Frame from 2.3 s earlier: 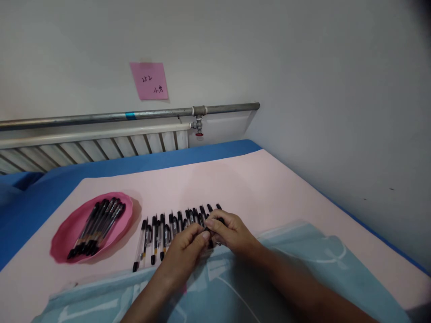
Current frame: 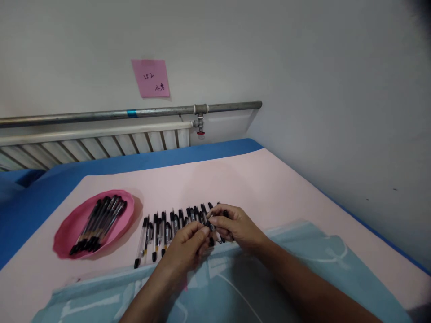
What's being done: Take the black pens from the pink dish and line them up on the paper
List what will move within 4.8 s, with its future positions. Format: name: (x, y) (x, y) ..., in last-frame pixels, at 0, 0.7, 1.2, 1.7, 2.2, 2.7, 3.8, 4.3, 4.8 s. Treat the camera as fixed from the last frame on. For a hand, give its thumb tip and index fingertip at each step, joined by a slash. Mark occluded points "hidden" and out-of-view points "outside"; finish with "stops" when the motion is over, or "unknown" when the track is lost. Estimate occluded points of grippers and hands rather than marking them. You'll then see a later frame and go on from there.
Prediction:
black pen with clear barrel: (206, 229) (206, 229) (207, 229) (207, 229) (207, 228) (206, 228) (205, 227) (207, 229) (195, 252)
thin black ink refill: hidden hidden hidden hidden hidden hidden (212, 216) (227, 205) (209, 225)
right hand: (209, 217)/(211, 217) (207, 217)/(212, 220) (208, 216)/(212, 219) (210, 220)/(208, 220) (209, 220)/(206, 219) (208, 218)/(207, 218) (217, 212)/(214, 211) (240, 187)/(242, 190) (208, 214)/(210, 218)

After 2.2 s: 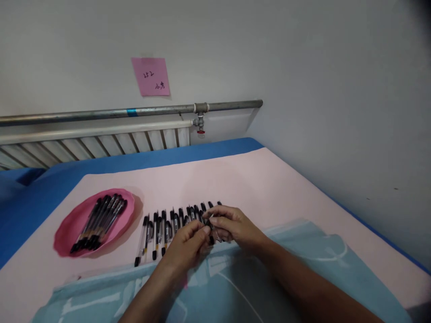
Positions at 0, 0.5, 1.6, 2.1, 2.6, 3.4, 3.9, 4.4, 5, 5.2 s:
black pen with clear barrel: (207, 227) (206, 226) (205, 226) (207, 228) (195, 250) (231, 208) (241, 217) (233, 216) stops
thin black ink refill: hidden hidden (212, 215) (227, 203) (209, 224) hidden hidden (237, 211) (236, 213) (236, 216)
left hand: (212, 224)/(207, 237) (211, 225)/(207, 237) (210, 223)/(206, 237) (212, 227)/(207, 240) (207, 222)/(208, 234) (206, 218)/(210, 228) (211, 224)/(214, 234) (212, 225)/(216, 237) stops
right hand: (209, 218)/(206, 218) (208, 217)/(207, 217) (217, 211)/(214, 210) (241, 186)/(242, 189) (208, 212)/(210, 216) (238, 188)/(239, 190) (235, 194)/(238, 196) (228, 196)/(227, 199) (230, 196)/(230, 202) (238, 206)/(237, 211)

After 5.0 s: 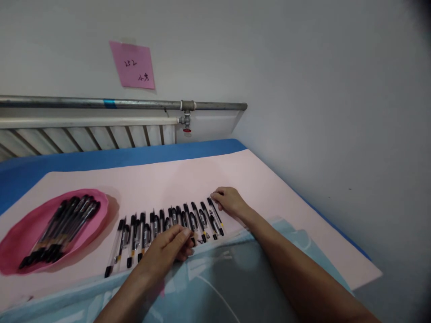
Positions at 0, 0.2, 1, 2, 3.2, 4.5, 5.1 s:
black pen with clear barrel: hidden hidden hidden hidden (49, 204) (175, 248) (190, 229)
black pen cap: hidden hidden hidden hidden (53, 192) (216, 199) (207, 213)
left hand: (191, 228)/(196, 238) (192, 229)/(197, 240) (192, 231)/(195, 241) (110, 203)/(115, 200) (59, 207)/(61, 202) (188, 224)/(190, 227) (195, 227)/(191, 242)
right hand: (213, 196)/(212, 202) (220, 206)/(219, 210) (219, 212)/(223, 217) (219, 201)/(216, 200) (218, 200)/(214, 200) (211, 202)/(210, 198) (195, 215)/(195, 218)

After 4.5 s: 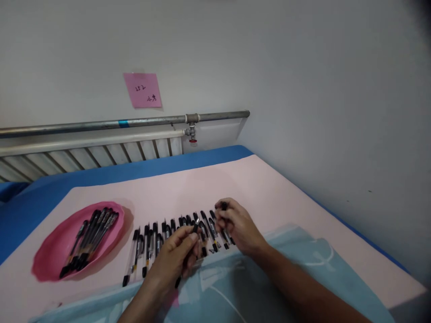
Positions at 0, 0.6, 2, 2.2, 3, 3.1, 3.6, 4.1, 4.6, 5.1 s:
black pen with clear barrel: (187, 257) (200, 238) (200, 236) (199, 236) (200, 237) (200, 237) (191, 260) (182, 263) (195, 265) (196, 263)
thin black ink refill: hidden hidden hidden hidden hidden hidden (211, 219) (230, 214) (202, 262) (200, 263)
black pen cap: (224, 207) (216, 222) (218, 223) (217, 222) (216, 223) (216, 223) (228, 204) (246, 193) (215, 223) (215, 224)
left hand: (198, 233)/(200, 236) (205, 236)/(202, 251) (204, 234)/(200, 249) (204, 235)/(200, 248) (206, 235)/(201, 248) (206, 236)/(201, 249) (204, 239)/(204, 248) (198, 236)/(197, 245) (204, 241)/(203, 243) (205, 241)/(205, 243)
right hand: (218, 211)/(217, 207) (204, 224)/(204, 227) (202, 223)/(203, 225) (202, 224)/(201, 225) unknown

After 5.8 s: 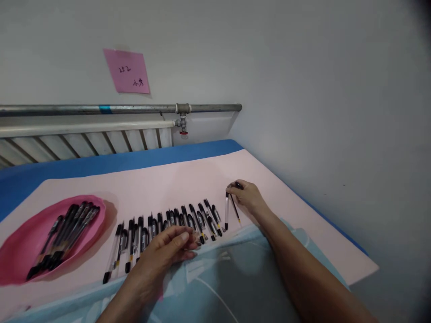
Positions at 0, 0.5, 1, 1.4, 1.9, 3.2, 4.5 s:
black pen with clear barrel: (227, 210) (219, 213) (216, 212) stops
black pen with clear barrel: hidden hidden hidden hidden hidden (54, 226) (88, 200)
thin black ink refill: (236, 210) (226, 212) (225, 214) (222, 215) (221, 215) hidden hidden
black pen cap: (238, 186) (226, 189) (224, 196) (224, 198) (233, 215) (222, 210) (222, 210)
left hand: (191, 230)/(193, 230) (192, 232)/(195, 234) (193, 236)/(197, 238) (194, 237)/(198, 241) (195, 239)/(199, 242) (50, 225)/(51, 224) (95, 208)/(99, 206)
right hand: (228, 187)/(230, 189) (219, 191)/(218, 193) (220, 199)/(218, 201) (220, 200)/(218, 202) (235, 223)/(231, 220) (227, 196)/(224, 198) (224, 193)/(221, 194)

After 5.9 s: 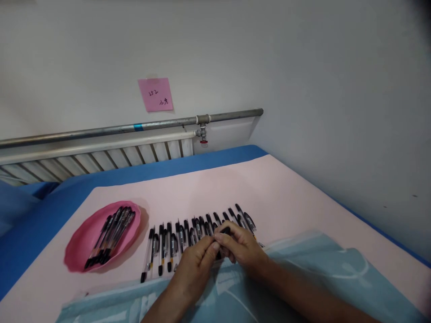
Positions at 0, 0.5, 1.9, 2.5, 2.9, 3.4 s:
black pen with clear barrel: (215, 240) (214, 238) (224, 216) (222, 220) stops
black pen cap: (226, 231) (225, 229) (241, 206) stops
left hand: (218, 242)/(225, 256) (219, 240)/(227, 250) (226, 219)/(224, 214) (228, 217)/(226, 230) stops
right hand: (216, 232)/(216, 238) (215, 229)/(218, 237) (228, 205)/(229, 211) (225, 204)/(224, 208) stops

